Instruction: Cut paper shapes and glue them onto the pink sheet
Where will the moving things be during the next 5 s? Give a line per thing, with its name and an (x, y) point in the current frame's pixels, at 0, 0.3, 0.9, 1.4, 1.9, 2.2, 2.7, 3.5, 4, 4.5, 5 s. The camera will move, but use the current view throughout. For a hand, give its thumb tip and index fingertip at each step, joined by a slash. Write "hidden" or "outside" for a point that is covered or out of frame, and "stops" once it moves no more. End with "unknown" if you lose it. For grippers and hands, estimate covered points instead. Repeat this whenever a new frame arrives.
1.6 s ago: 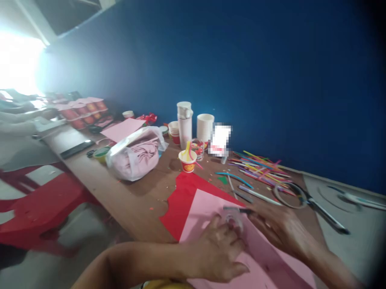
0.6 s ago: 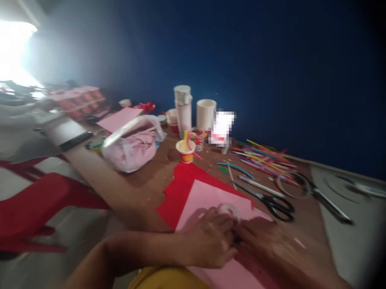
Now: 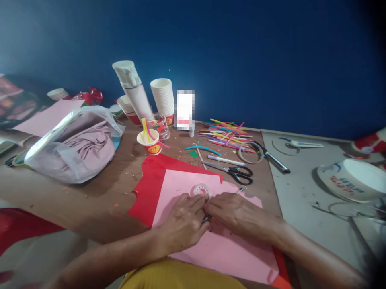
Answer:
black pen with clear barrel: (207, 218) (207, 221) (212, 217) (215, 218) (240, 161) (239, 156) (243, 159) (194, 165) (186, 167) (193, 163) (207, 164)
left hand: (209, 221)/(209, 210) (208, 223)/(210, 210) (210, 222)/(212, 210) (210, 221)/(214, 208) (201, 209)/(209, 210) (202, 206)/(210, 206) (202, 203)/(212, 200) (207, 212)/(211, 200) (207, 214)/(212, 202) stops
right hand: (216, 216)/(215, 218) (214, 222)/(217, 222) (221, 208)/(224, 207) (221, 226)/(212, 215) (234, 161)/(233, 159) (241, 161)/(233, 148) (233, 162)/(226, 163) (191, 170)/(193, 175) (186, 174)/(191, 179) (190, 171)/(196, 177) (201, 171)/(201, 176)

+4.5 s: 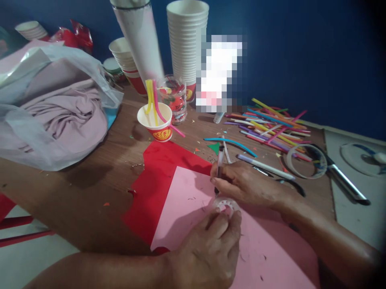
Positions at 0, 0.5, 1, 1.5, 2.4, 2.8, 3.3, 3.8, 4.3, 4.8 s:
black pen with clear barrel: (220, 166) (245, 174) (271, 195) (291, 235) outside outside outside outside (383, 284) (267, 207)
small clear tape roll: (226, 208) (225, 208) (227, 208) (232, 211) (231, 212) (232, 213) (233, 212) (233, 215) (233, 220) (228, 214)
left hand: (235, 252)/(240, 229) (231, 250)/(237, 227) (231, 236)/(240, 226) (233, 238)/(245, 227) (231, 237)/(237, 230) (233, 232)/(234, 234) (229, 232)/(235, 235) (231, 237)/(238, 237) (222, 243)/(241, 234) (212, 258)/(228, 228)
right hand: (215, 179)/(222, 188) (233, 183)/(232, 189) (253, 198)/(247, 199) (266, 224)/(259, 220) (268, 271)/(258, 269) (262, 270)/(252, 270) (258, 273)/(248, 271) (254, 273)/(242, 271) (315, 256)/(305, 250) (247, 217)/(244, 225)

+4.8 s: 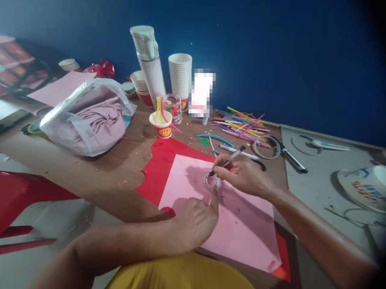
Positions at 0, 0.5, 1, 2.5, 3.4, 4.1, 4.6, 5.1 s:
black pen with clear barrel: (227, 161) (188, 174) (185, 183) (215, 157) (217, 179) (233, 174) (230, 176) (231, 178)
left hand: (201, 209)/(212, 192) (207, 209)/(213, 202) (207, 211)/(212, 210) (206, 216)/(216, 190) (214, 213)/(216, 200) (229, 228)/(229, 199) (221, 223)/(221, 192) (220, 223)/(219, 194)
right hand: (216, 168)/(217, 176) (197, 182)/(198, 184) (195, 187)/(194, 189) (215, 157)/(211, 159) (209, 189)/(203, 170) (221, 170)/(218, 163) (220, 174)/(216, 168) (219, 175)/(215, 169)

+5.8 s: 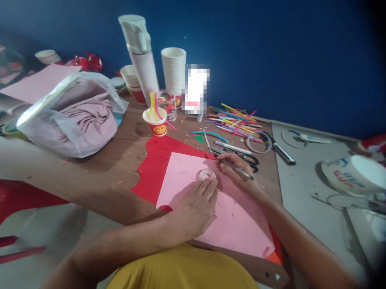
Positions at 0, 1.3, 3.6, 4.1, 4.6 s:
black pen with clear barrel: (236, 169) (238, 163) (182, 178) (182, 163) (193, 150)
small clear tape roll: (207, 177) (218, 176) hidden (206, 180) (206, 179)
left hand: (216, 215)/(217, 189) (215, 189)/(225, 184) unknown
right hand: (221, 165)/(218, 160) (229, 163)/(226, 158) (187, 183)/(194, 184) (184, 170)/(192, 170) (190, 159)/(197, 162)

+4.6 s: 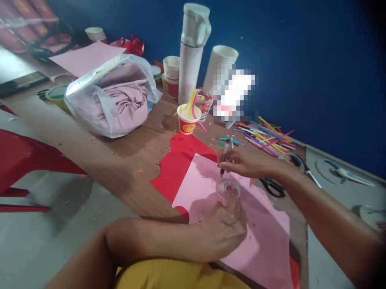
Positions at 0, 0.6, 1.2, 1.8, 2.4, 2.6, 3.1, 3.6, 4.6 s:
black pen with clear barrel: (225, 157) (275, 174) (264, 176) (265, 178) (273, 186) (267, 185) (257, 191) (268, 188) hidden
small clear tape roll: (229, 190) (229, 190) (230, 183) (217, 161) (206, 153) (206, 149) (206, 146) stops
small pink paper piece: hidden hidden hidden (229, 183) (229, 183) (229, 183) (229, 183) (230, 183) (239, 182)
left hand: (234, 222)/(247, 215) (231, 199)/(232, 184) (236, 193)/(239, 180) (222, 171)/(229, 156) (209, 161)/(214, 145) (208, 156)/(215, 141) (226, 177)/(224, 167) (227, 175)/(221, 169) (232, 178)/(222, 174)
right hand: (221, 166)/(226, 170) (265, 172)/(261, 170) (263, 174)/(256, 173) (260, 176)/(256, 178) (268, 177)/(260, 169) (266, 178)/(257, 169) (265, 180)/(251, 170) (270, 173)/(261, 168) (251, 183)/(242, 176)

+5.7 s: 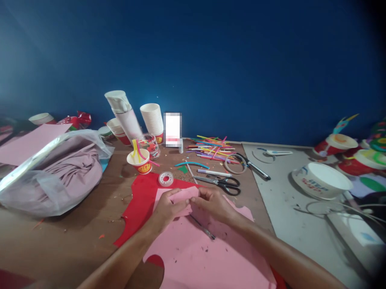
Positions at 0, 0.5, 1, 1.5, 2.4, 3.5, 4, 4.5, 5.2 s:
small pink paper piece: (184, 198) (167, 185) (155, 185) (156, 183) (167, 181) (168, 185) (172, 191) (174, 198) (173, 200)
black-handled scissors: (222, 184) (220, 184) (219, 193) (215, 192) (193, 202) (187, 205) (190, 214) (193, 223) (192, 225)
left hand: (192, 199)/(187, 195) (176, 185)/(174, 184) (166, 183)/(166, 185) (168, 179)/(168, 182) (177, 180)/(176, 181) (180, 186)/(178, 185) (182, 189)/(180, 192) (183, 195)/(181, 197) (182, 198)/(182, 199)
right hand: (192, 197)/(194, 204) (235, 188)/(227, 185) (231, 193)/(221, 190) (226, 194)/(221, 190) (197, 218)/(188, 201) (188, 216)/(183, 209) unknown

